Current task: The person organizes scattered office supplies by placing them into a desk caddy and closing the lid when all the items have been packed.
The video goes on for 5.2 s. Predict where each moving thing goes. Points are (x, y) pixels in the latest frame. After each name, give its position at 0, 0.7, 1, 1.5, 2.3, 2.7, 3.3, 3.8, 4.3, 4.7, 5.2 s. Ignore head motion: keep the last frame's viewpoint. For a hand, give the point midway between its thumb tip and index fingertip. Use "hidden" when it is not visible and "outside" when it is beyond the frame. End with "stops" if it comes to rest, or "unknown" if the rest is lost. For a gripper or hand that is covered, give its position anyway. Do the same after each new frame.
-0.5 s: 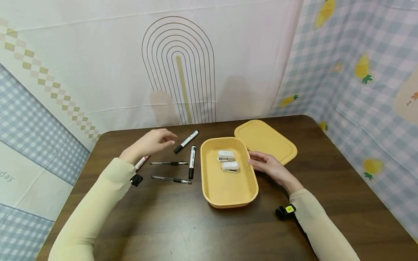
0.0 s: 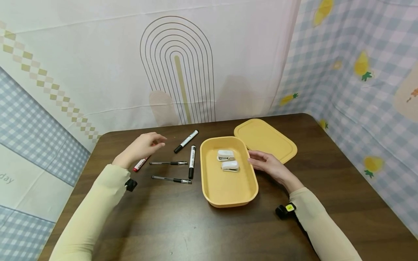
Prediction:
red-capped white marker: (146, 157) (146, 157) (146, 157) (147, 156) (147, 157) (147, 156) (146, 154) (145, 155) (145, 154) (145, 153) (142, 148)
left hand: (167, 142) (152, 146) (151, 148) (153, 150) (154, 154) (155, 154) (152, 154) (151, 154) (152, 153) (151, 152) (148, 147)

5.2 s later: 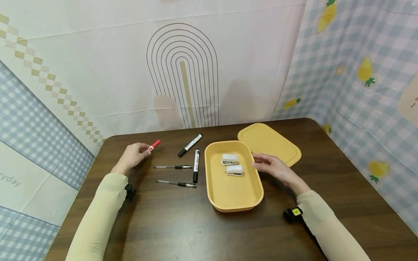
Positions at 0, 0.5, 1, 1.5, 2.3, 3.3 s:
red-capped white marker: (147, 151) (143, 145) (136, 138) (128, 127) (134, 125) (161, 116)
left hand: (152, 150) (148, 144) (142, 137) (133, 126) (140, 124) (167, 116)

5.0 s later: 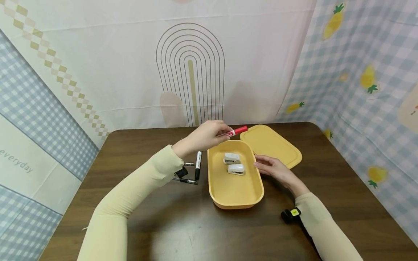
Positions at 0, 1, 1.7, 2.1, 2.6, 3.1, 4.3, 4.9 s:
red-capped white marker: (229, 134) (230, 143) (228, 156) (228, 161) (236, 163) (236, 171) (234, 178) (234, 179)
left hand: (233, 136) (234, 145) (233, 157) (233, 162) (240, 164) (240, 172) (240, 180) (239, 180)

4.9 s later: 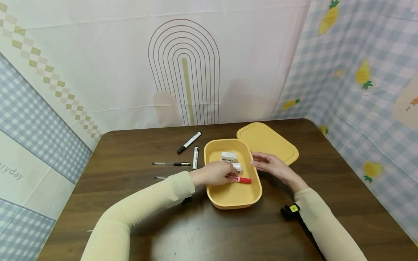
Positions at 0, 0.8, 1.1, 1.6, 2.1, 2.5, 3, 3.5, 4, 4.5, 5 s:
left hand: (236, 179) (236, 178) (238, 172) (237, 155) (230, 149) (219, 143) (205, 138) (197, 137) (195, 132) (195, 137) (193, 142)

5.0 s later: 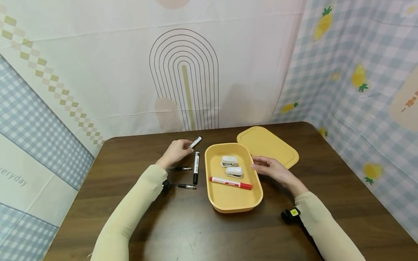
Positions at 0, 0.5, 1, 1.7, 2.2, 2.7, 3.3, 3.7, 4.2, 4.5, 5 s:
black-capped white marker: (191, 147) (190, 147) (192, 146) (192, 147) (192, 147) (193, 147) (194, 145) (192, 138) (189, 123) (187, 115) (183, 107)
left hand: (194, 146) (193, 147) (192, 147) (193, 148) (193, 148) (193, 147) (194, 145) (191, 138) (188, 124) (185, 116) (181, 109)

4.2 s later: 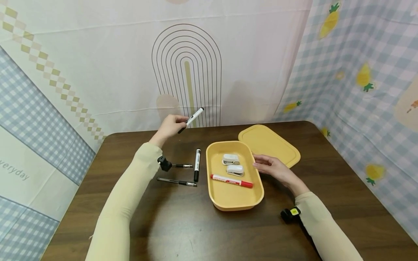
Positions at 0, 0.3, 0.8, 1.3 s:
black-capped white marker: (191, 120) (189, 112) (185, 105) (197, 112)
left hand: (189, 121) (187, 113) (183, 106) (196, 113)

